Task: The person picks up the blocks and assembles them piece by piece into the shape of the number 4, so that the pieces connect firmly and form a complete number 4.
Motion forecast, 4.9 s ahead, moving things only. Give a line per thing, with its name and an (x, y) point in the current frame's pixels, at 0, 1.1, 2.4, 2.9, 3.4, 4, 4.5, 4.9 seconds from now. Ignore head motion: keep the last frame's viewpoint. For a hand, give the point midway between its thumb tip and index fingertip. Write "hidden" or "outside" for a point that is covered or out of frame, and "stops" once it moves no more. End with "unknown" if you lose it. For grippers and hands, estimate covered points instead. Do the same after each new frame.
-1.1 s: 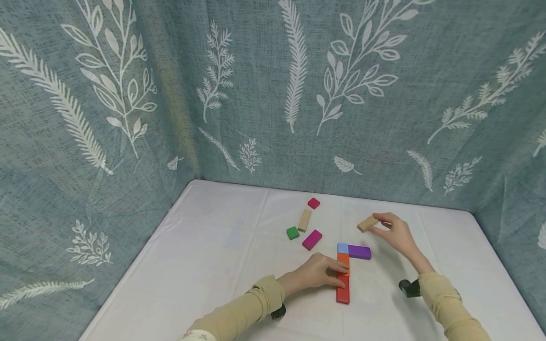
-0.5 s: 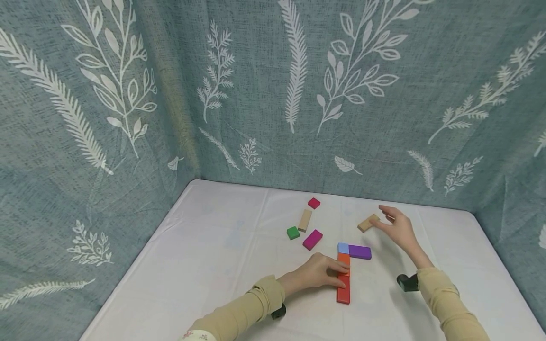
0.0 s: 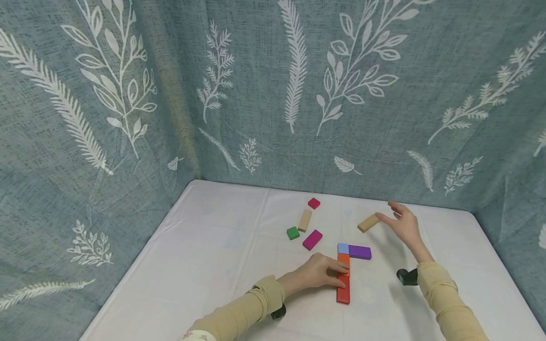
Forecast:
natural wood rectangular block: (369, 223) (369, 223) (368, 224) (368, 221) (366, 216) (362, 209) (361, 198) (356, 195)
right hand: (369, 206) (361, 219) (358, 223) (359, 219) (357, 213) (352, 207) (351, 196) (347, 193)

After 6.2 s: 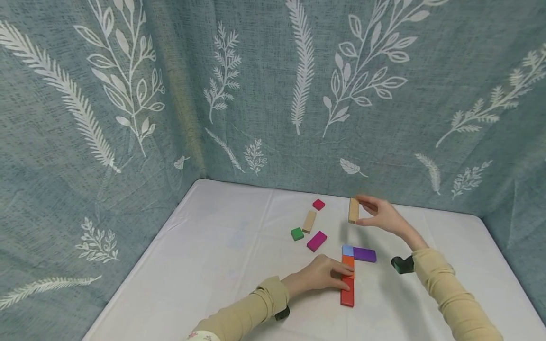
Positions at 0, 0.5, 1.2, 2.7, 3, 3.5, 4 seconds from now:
natural wood rectangular block: (353, 210) (351, 219) (351, 227) (349, 233) stops
right hand: (342, 207) (340, 216) (339, 223) (336, 228) stops

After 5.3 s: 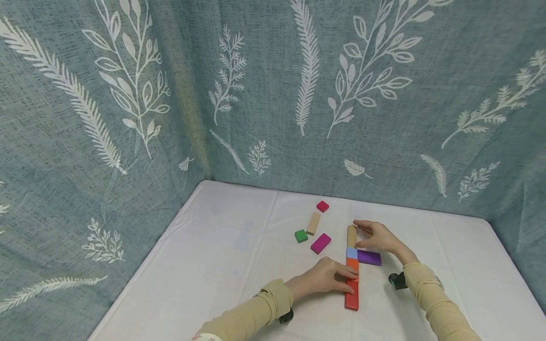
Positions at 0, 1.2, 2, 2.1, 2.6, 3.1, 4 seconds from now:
right hand: (340, 231) (344, 215) (352, 204) (352, 204) (351, 204) (356, 204) (353, 222)

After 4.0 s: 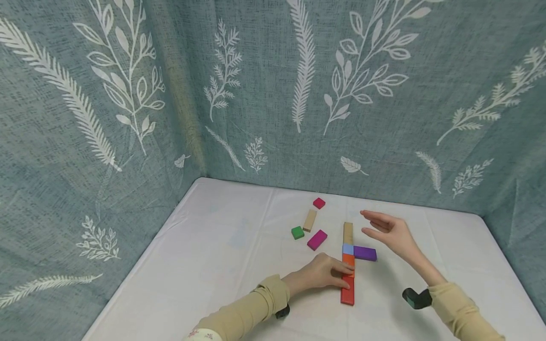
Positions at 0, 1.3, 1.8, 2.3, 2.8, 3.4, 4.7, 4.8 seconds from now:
left hand: (339, 276) (339, 276) (339, 276) (339, 276) (339, 277) (340, 278) (323, 233) (319, 228)
right hand: (349, 219) (339, 248) (336, 251) stops

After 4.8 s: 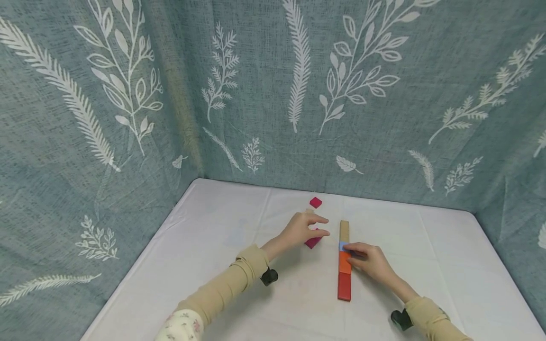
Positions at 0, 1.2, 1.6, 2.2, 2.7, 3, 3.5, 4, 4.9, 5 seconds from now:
magenta rectangular block: (313, 241) (315, 237) (315, 237) (315, 237) (315, 236) (315, 236) (316, 236) (314, 229) (315, 224) (316, 224)
left hand: (316, 226) (305, 233) (305, 235) (305, 236) (305, 236) (305, 235) (305, 235) (303, 228) (303, 223) (304, 222)

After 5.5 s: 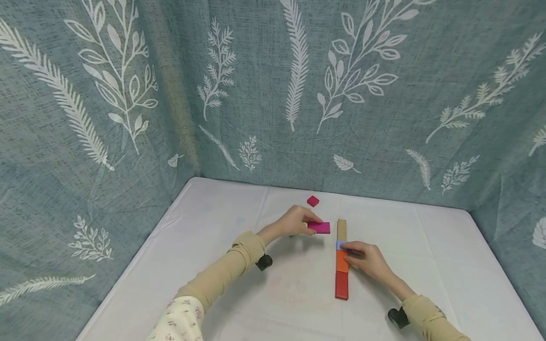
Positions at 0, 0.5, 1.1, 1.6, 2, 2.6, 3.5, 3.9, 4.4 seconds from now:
magenta rectangular block: (319, 227) (324, 232) (327, 239) (327, 243) stops
left hand: (307, 226) (312, 231) (315, 237) (314, 241) (314, 241) (315, 242) (316, 241) (316, 233) (311, 222)

